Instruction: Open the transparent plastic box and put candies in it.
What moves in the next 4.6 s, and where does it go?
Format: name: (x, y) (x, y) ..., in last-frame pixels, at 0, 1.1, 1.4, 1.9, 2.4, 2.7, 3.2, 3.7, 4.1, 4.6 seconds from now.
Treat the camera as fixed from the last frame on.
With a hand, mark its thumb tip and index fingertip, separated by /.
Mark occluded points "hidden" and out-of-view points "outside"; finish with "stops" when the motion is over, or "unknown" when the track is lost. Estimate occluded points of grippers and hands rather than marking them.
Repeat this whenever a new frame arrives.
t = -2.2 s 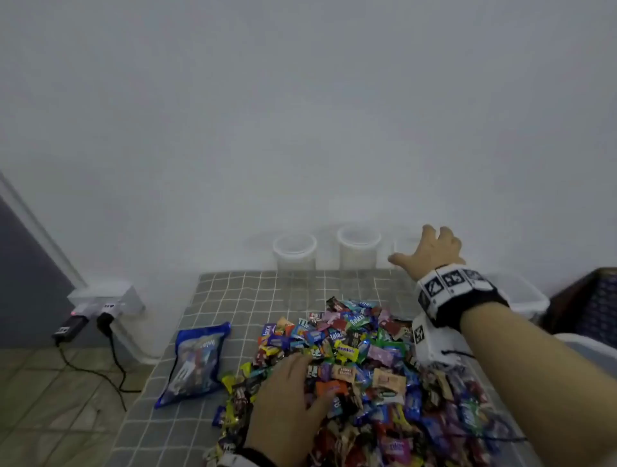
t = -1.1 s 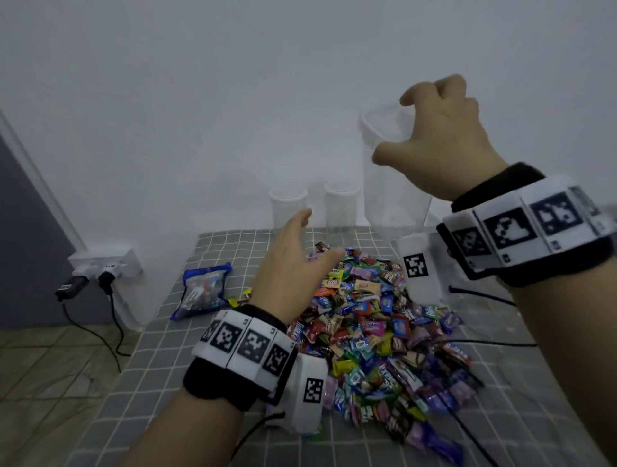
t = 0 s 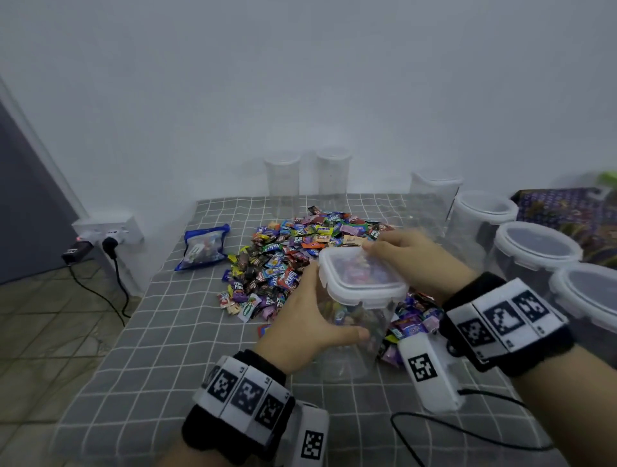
clear square plastic box: (353, 327) (337, 334) (338, 335) (339, 335) (336, 334) (338, 335) (337, 336) (337, 335) (334, 339) (333, 343)
clear square snap lid: (361, 273) (337, 291) (339, 291) (341, 290) (339, 288) (343, 287) (341, 289) stops
left hand: (368, 335)/(346, 262) (344, 349)/(320, 264) (344, 348)/(323, 268) (342, 348)/(323, 269) (315, 335)/(314, 269) (309, 268)/(307, 293) (308, 272)/(311, 290) (309, 271)/(311, 284) (341, 317)/(328, 262) (343, 335)/(327, 265)
right hand: (359, 242)/(372, 267) (305, 267)/(327, 276) (300, 258)/(327, 272) (300, 258)/(331, 252) (353, 252)/(371, 271) (353, 266)/(365, 273) (354, 265)/(370, 285) (354, 264)/(347, 286) (348, 268)/(376, 283) (336, 330)/(335, 259)

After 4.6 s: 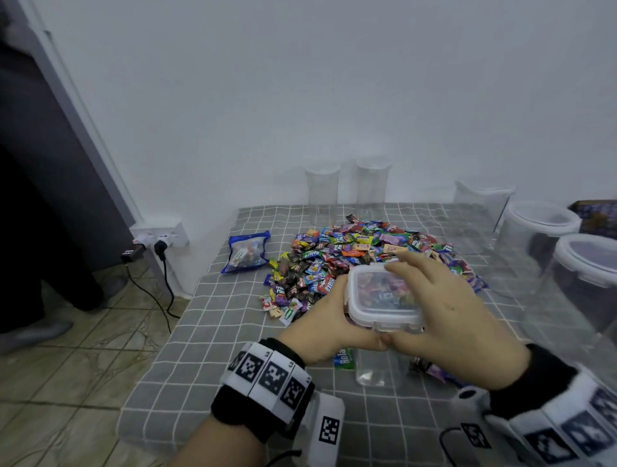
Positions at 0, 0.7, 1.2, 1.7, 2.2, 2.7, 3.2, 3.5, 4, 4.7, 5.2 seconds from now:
clear square plastic box: (380, 350) (372, 369) (376, 370) (376, 371) (383, 336) (383, 337) (393, 338) (391, 336) (387, 329) (385, 322) (383, 314)
clear square snap lid: (385, 296) (390, 281) (386, 282) (384, 281) (379, 270) (381, 270) (364, 253) (269, 258) (249, 325) stops
left hand: (390, 343)/(372, 273) (385, 330)/(380, 271) (387, 343)/(381, 279) (385, 337)/(392, 282) (386, 353)/(372, 283) (388, 348)/(371, 279) (360, 253)/(356, 237) (257, 248)/(263, 257) (260, 307)/(235, 276) (388, 349)/(376, 282) (389, 335)/(371, 273)
right hand: (385, 338)/(382, 267) (370, 304)/(369, 295) (383, 328)/(386, 319) (384, 337)/(375, 304) (399, 280)/(408, 292) (408, 274)/(413, 281) (403, 241)/(399, 243) (397, 304)/(389, 237) (394, 310)/(390, 247) (382, 299)/(379, 261) (395, 274)/(395, 265)

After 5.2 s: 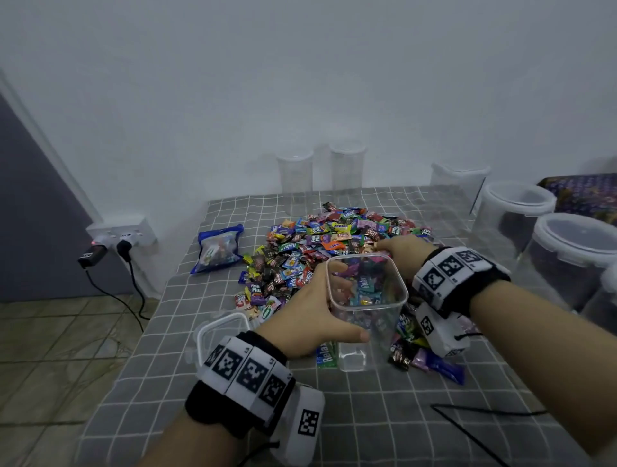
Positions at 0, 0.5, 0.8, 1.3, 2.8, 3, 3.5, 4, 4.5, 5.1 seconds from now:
handful of candies with pink and teal wrappers: hidden (379, 207) (367, 256) (362, 343) (362, 343) (362, 343) (362, 343) (362, 343) (362, 343) hidden
handful of candies with orange wrapper: hidden hidden hidden hidden hidden hidden (400, 256) (398, 228) (352, 273) (364, 356)
handful of candies with red and dark wrappers: hidden hidden hidden hidden hidden hidden (304, 248) (309, 228) (300, 225) (354, 240)
left hand: (372, 332)/(350, 266) (369, 326)/(352, 262) (366, 327)/(353, 262) (364, 329)/(351, 265) (329, 286)/(319, 291) (317, 277)/(310, 287) (320, 249)/(308, 266) (329, 230)/(323, 248) (324, 230)/(322, 235) (378, 251)/(379, 248)
right hand: (375, 264)/(375, 253) (384, 229)/(377, 220) (366, 268)/(363, 265) (342, 277)/(339, 258) (379, 296)/(372, 282) (391, 280)/(385, 281) (400, 264)/(404, 272) (383, 230)/(380, 237) (341, 277)/(342, 273) (363, 311)/(366, 245)

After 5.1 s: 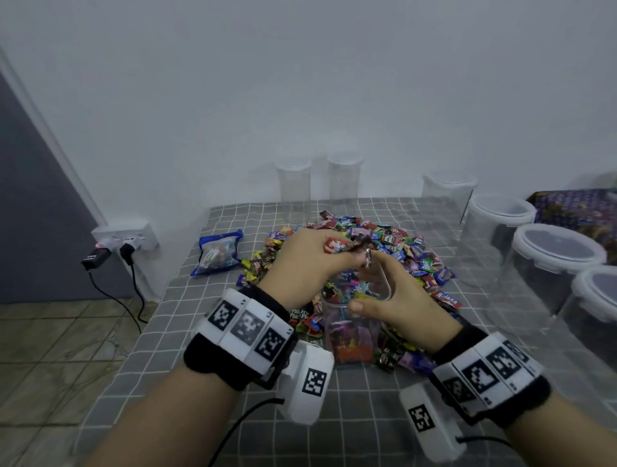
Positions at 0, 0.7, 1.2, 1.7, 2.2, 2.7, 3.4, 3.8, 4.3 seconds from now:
handful of candies with red and dark wrappers: (345, 245) (349, 331) (349, 331) (349, 331) (349, 331) (349, 331) hidden hidden hidden
handful of candies with yellow wrapper: hidden hidden hidden hidden (388, 237) (357, 254) (352, 347) stops
handful of candies with brown and blue wrappers: hidden hidden hidden hidden (298, 248) (303, 231) (315, 210) (359, 253) (343, 327)
left hand: (365, 254)/(366, 251) (331, 230)/(336, 226) (327, 307)/(322, 274) (311, 285)/(307, 298) (306, 252)/(301, 253) (312, 235)/(308, 232) (320, 216)/(316, 215) (360, 260)/(358, 258) (330, 232)/(338, 227)
right hand: (349, 308)/(356, 250) (392, 241)/(366, 246) (363, 309)/(363, 274) (368, 288)/(372, 294) (390, 246)/(390, 247) (365, 256)/(359, 255) (337, 306)/(363, 240) (343, 306)/(356, 248) (358, 287)/(359, 242)

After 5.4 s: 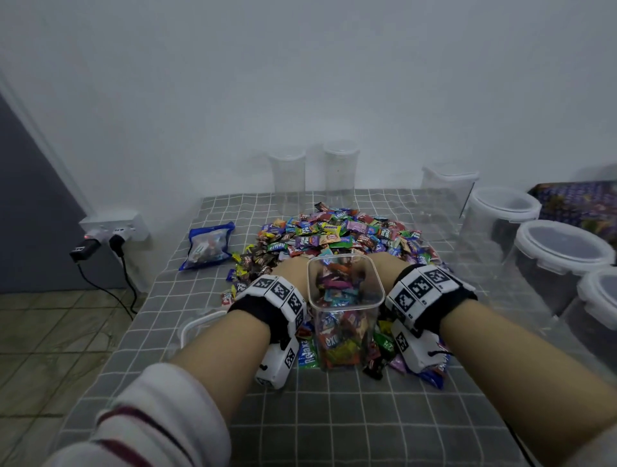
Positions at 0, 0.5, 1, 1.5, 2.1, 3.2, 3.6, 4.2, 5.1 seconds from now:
handful of candies with blue wrapper: hidden (372, 253) (363, 236) hidden hidden hidden hidden hidden hidden
handful of candies with pink and black wrappers: hidden hidden (304, 211) (312, 203) (345, 261) hidden hidden hidden hidden
left hand: (315, 284)/(310, 284) (311, 255)/(310, 259) (312, 219)/(316, 219) (322, 215)/(324, 214) (348, 259)/(354, 258) (321, 297)/(318, 251) (312, 274)/(308, 278) (313, 251)/(310, 246) (314, 222)/(318, 211)
right hand: (349, 284)/(342, 274) (364, 260)/(362, 259) (352, 244)/(347, 247) (332, 272)/(328, 240) (333, 306)/(350, 249) (342, 298)/(346, 249) (348, 294)/(351, 287) (370, 260)/(370, 267) (330, 258)/(322, 254)

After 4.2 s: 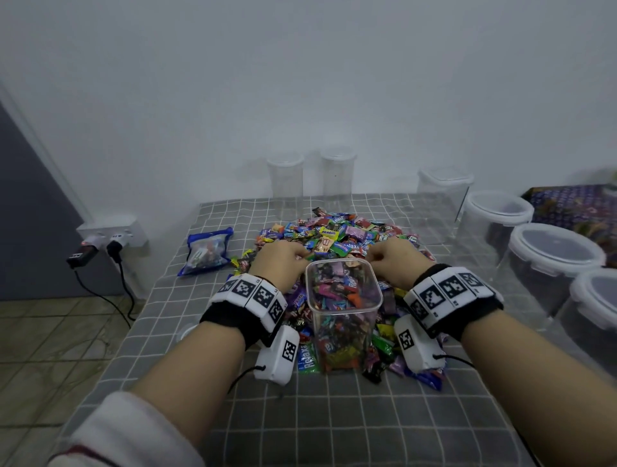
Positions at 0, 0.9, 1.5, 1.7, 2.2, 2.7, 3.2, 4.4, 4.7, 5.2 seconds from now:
handful of candies with green wrapper: hidden (315, 228) (350, 251) (353, 262) (334, 289) stops
handful of candies with blue and red wrappers: hidden hidden hidden hidden hidden hidden hidden (369, 241) (370, 228) (353, 279)
left hand: (311, 256)/(309, 250) (312, 227)/(316, 216) (346, 246)/(358, 236) (354, 258)/(367, 242) (354, 247)/(369, 234) (308, 253)/(304, 238) (307, 306)/(303, 278) (305, 261)/(302, 266) (303, 247)/(304, 242) (318, 231)/(320, 223)
right hand: (368, 264)/(368, 271) (328, 262)/(321, 258) (343, 309)/(344, 250) (343, 308)/(340, 254) (345, 306)/(345, 258) (364, 241)/(362, 236) (346, 292)/(343, 280) (368, 245)/(359, 243) (365, 231)/(353, 233) (338, 264)/(325, 249)

